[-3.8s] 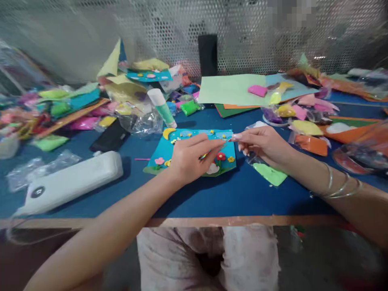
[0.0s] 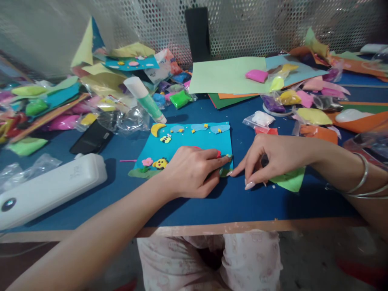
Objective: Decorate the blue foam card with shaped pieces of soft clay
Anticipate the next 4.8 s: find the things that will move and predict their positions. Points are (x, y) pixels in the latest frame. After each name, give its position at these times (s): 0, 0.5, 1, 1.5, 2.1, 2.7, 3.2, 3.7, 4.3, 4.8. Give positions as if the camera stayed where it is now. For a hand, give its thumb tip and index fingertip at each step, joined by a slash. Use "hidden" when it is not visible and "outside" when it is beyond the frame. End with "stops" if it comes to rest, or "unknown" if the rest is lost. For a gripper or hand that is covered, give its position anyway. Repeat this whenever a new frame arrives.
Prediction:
blue foam card with clay decorations: (185, 150) (185, 150) (185, 150) (185, 150) (185, 150) (188, 156) stops
small lump of yellow clay: hidden hidden hidden hidden (218, 163) (226, 150) (220, 135) (223, 151) (226, 147) (221, 140)
left hand: (217, 170)/(230, 160) (219, 169)/(229, 159) (217, 167)/(230, 158) (206, 144)/(219, 124) (230, 164)/(224, 146) (224, 157)/(225, 151) (212, 143)/(220, 132) (225, 152)/(227, 155) (227, 153)/(231, 137) (212, 134)/(215, 128)
right hand: (250, 189)/(249, 190) (248, 187)/(248, 190) (249, 186)/(252, 192) (235, 137)/(236, 138) (223, 160)/(228, 172) (227, 150)/(226, 161) (227, 134)/(213, 142) (221, 161)/(223, 170) (221, 167)/(214, 160) (221, 157)/(215, 154)

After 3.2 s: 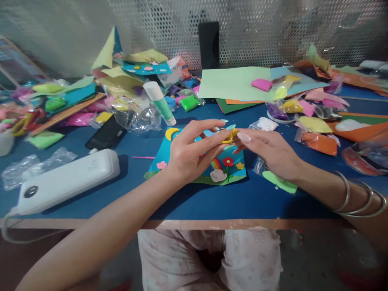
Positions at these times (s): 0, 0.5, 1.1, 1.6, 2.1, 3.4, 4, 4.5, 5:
small lump of yellow clay: (230, 137) (231, 152) (234, 148) (230, 142) (236, 153) (232, 145) (236, 137) (235, 149) (234, 150)
left hand: (222, 145)/(230, 135) (233, 153)/(234, 156) (236, 154)/(239, 140) (223, 136)/(225, 131) (234, 153)/(241, 150) (234, 150)/(239, 136) (224, 136)/(224, 121) (230, 146)/(233, 147) (238, 155)/(245, 146)
right hand: (238, 137)/(223, 144) (229, 161)/(230, 170) (230, 167)/(222, 160) (230, 157)/(224, 155) (224, 169)/(226, 172) (228, 163)/(217, 155) (240, 139)/(230, 144) (224, 162)/(223, 166) (224, 168)/(220, 165)

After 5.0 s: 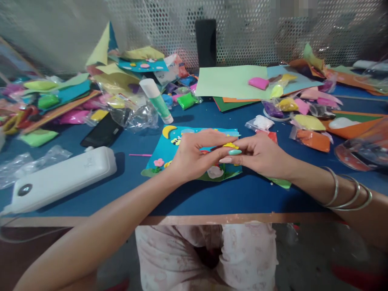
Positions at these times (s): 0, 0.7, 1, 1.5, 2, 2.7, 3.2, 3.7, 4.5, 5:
small lump of yellow clay: (230, 146) (230, 148) (227, 135) (228, 148) (231, 134) (224, 134) (226, 136) (233, 146) (229, 143) (223, 135)
left hand: (234, 151)/(240, 142) (232, 151)/(240, 145) (218, 134)/(224, 129) (230, 150)/(236, 153) (226, 139)/(227, 119) (219, 129)/(221, 117) (219, 128)/(220, 130) (231, 148)/(238, 145) (226, 143)/(231, 142) (223, 139)/(226, 137)
right hand: (220, 164)/(216, 162) (222, 165)/(217, 163) (230, 144)/(222, 149) (228, 148)/(220, 157) (239, 124)/(219, 136) (226, 154)/(214, 152) (225, 155)/(215, 151) (221, 164)/(220, 166) (223, 165)/(220, 171) (224, 151)/(218, 154)

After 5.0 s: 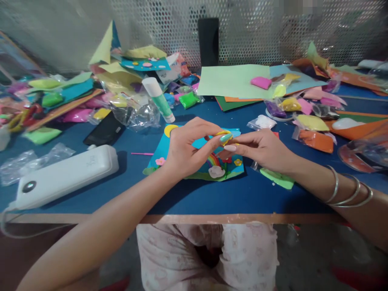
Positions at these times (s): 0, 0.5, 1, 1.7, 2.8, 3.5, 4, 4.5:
small lump of yellow clay: (225, 134) (239, 156) (231, 143) (212, 121) (232, 144) (244, 137) hidden hidden
clear bag of yellow clay: (291, 105) (291, 105) (291, 105) hidden (245, 145) (250, 143) (240, 162) hidden
left hand: (225, 138)/(228, 136) (231, 156)/(244, 134) (230, 146)/(234, 143) (213, 127)/(214, 119) (236, 151)/(233, 137) (231, 161)/(245, 136) (248, 174)/(240, 165) (224, 148)/(234, 142)
right hand: (227, 150)/(220, 153) (228, 165)/(224, 167) (233, 147)/(223, 158) unknown

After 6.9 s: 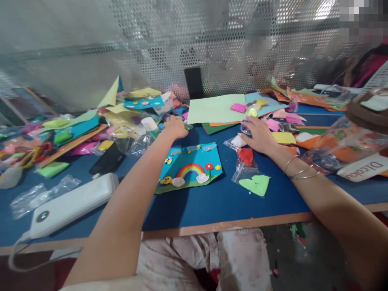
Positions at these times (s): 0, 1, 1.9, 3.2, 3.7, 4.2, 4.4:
clear bag of bright green clay: (186, 126) (224, 145) (204, 151) (208, 160) stops
left hand: (189, 133)/(182, 123) (216, 155)/(213, 141) (214, 154)/(210, 160) (217, 159)/(215, 167) (218, 161)/(218, 168) (216, 151)/(214, 159) (218, 155)/(216, 159)
right hand: (240, 135)/(241, 124) (224, 154)/(217, 132) (218, 153)/(225, 160) (216, 156)/(223, 171) (213, 151)/(225, 166) (211, 169)/(224, 164) (217, 162)/(223, 164)

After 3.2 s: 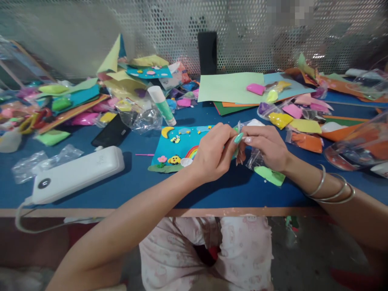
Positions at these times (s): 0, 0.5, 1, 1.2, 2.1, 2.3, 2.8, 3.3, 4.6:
clear bag of bright green clay: (239, 135) (239, 136) (235, 140) (236, 140) (239, 138) (238, 134) (236, 126) (243, 130) (247, 135)
left hand: (241, 139)/(236, 149) (240, 142)/(240, 150) (239, 130)/(234, 140) (241, 134)/(237, 140) (238, 138)/(238, 142) (241, 134)/(232, 143) (233, 125)/(223, 141) (229, 128)/(229, 132) (223, 120)/(225, 125)
right hand: (239, 135)/(244, 155) (238, 129)/(246, 150) (230, 151)/(245, 147) (238, 144)/(244, 147) (241, 132)/(245, 149) (239, 135)/(244, 148) (245, 123)/(249, 140) (233, 145)/(238, 115) (238, 137)/(242, 129)

